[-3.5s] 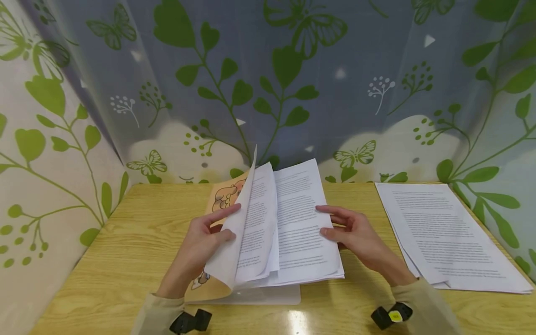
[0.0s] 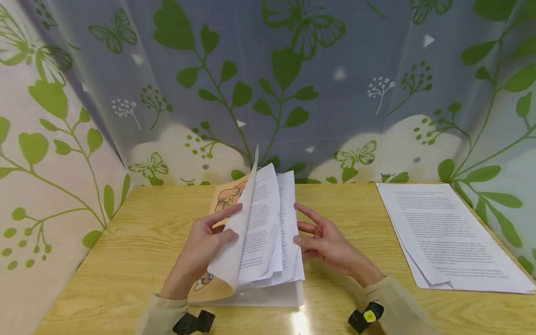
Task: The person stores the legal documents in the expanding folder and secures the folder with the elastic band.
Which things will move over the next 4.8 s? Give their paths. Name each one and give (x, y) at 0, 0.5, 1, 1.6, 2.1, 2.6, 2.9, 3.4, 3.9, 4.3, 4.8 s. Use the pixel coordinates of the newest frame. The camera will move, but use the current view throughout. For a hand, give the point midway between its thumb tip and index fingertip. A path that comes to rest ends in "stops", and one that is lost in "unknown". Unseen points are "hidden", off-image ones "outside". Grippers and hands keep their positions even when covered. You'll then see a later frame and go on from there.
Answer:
left hand: (241, 217) (243, 216) (244, 216) (245, 217) (247, 217) (241, 216) (238, 214) (235, 213) (232, 211) stops
right hand: (293, 218) (289, 218) (286, 219) (283, 219) (283, 220) (286, 222) (292, 222) (310, 224) (339, 223) (360, 221) (390, 222)

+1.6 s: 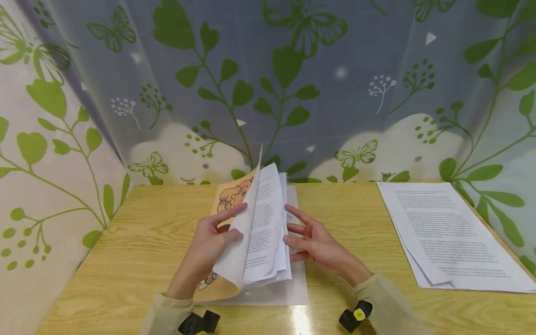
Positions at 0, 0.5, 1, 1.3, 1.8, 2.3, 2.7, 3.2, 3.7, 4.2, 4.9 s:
orange capybara expanding folder: (245, 239) (246, 240) (242, 239) (240, 237) (238, 237) (236, 238) stops
left hand: (246, 216) (247, 216) (241, 215) (238, 214) (235, 213) (232, 211) stops
right hand: (284, 219) (283, 220) (286, 222) (292, 222) (311, 224) (340, 222) (361, 221) (391, 221) (414, 224) (433, 225) (452, 230)

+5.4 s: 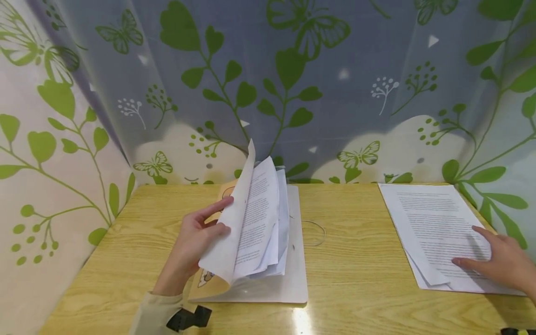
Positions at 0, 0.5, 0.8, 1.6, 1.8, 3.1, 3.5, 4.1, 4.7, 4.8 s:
stack of printed white documents: (445, 234) (433, 242) (428, 244) (425, 244) (423, 244) (402, 223) (390, 222) (373, 223) (361, 223) (359, 223)
right hand: (455, 241) (452, 241) (446, 241) (448, 228) (444, 231) (428, 227) (418, 227) (399, 226) (387, 223) (386, 223)

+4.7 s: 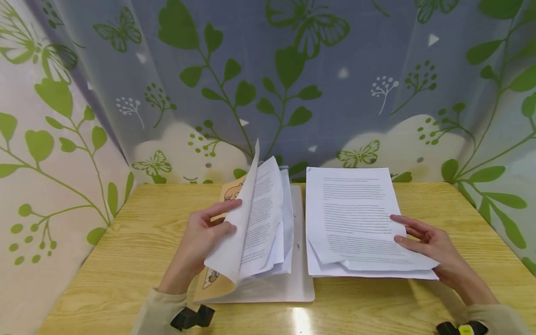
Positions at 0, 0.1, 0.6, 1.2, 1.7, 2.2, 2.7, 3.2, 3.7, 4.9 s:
stack of printed white documents: (360, 222) (358, 223) (353, 223) (345, 223) (339, 221) (334, 221) (330, 222) (329, 222) (328, 221) (322, 224)
right hand: (386, 223) (385, 223) (379, 222) (372, 220) (365, 218) (359, 218) (355, 218) (353, 218) (353, 218) (344, 211)

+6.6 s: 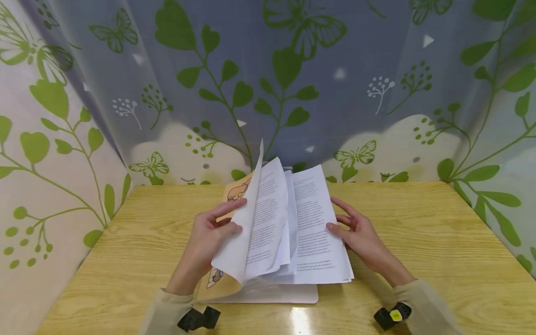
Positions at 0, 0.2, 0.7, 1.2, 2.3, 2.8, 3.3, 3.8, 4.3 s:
stack of printed white documents: (312, 225) (312, 225) (311, 224) (309, 225) (307, 226) (303, 227) (302, 227) (299, 228) (297, 229)
right hand: (326, 208) (325, 208) (322, 207) (317, 208) (311, 205) (308, 206) (303, 206) (301, 209) (299, 209)

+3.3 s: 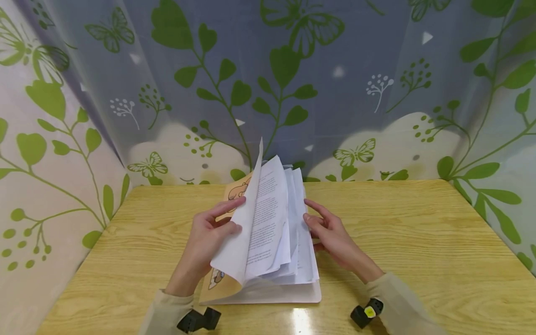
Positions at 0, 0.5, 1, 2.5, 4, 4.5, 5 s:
orange capybara expanding folder: (244, 237) (244, 238) (245, 238) (256, 229) stops
stack of printed white documents: (301, 226) (298, 227) (296, 229) (306, 243) stops
right hand: (303, 206) (300, 208) (298, 209) (319, 218) (321, 227) (312, 222) (308, 219)

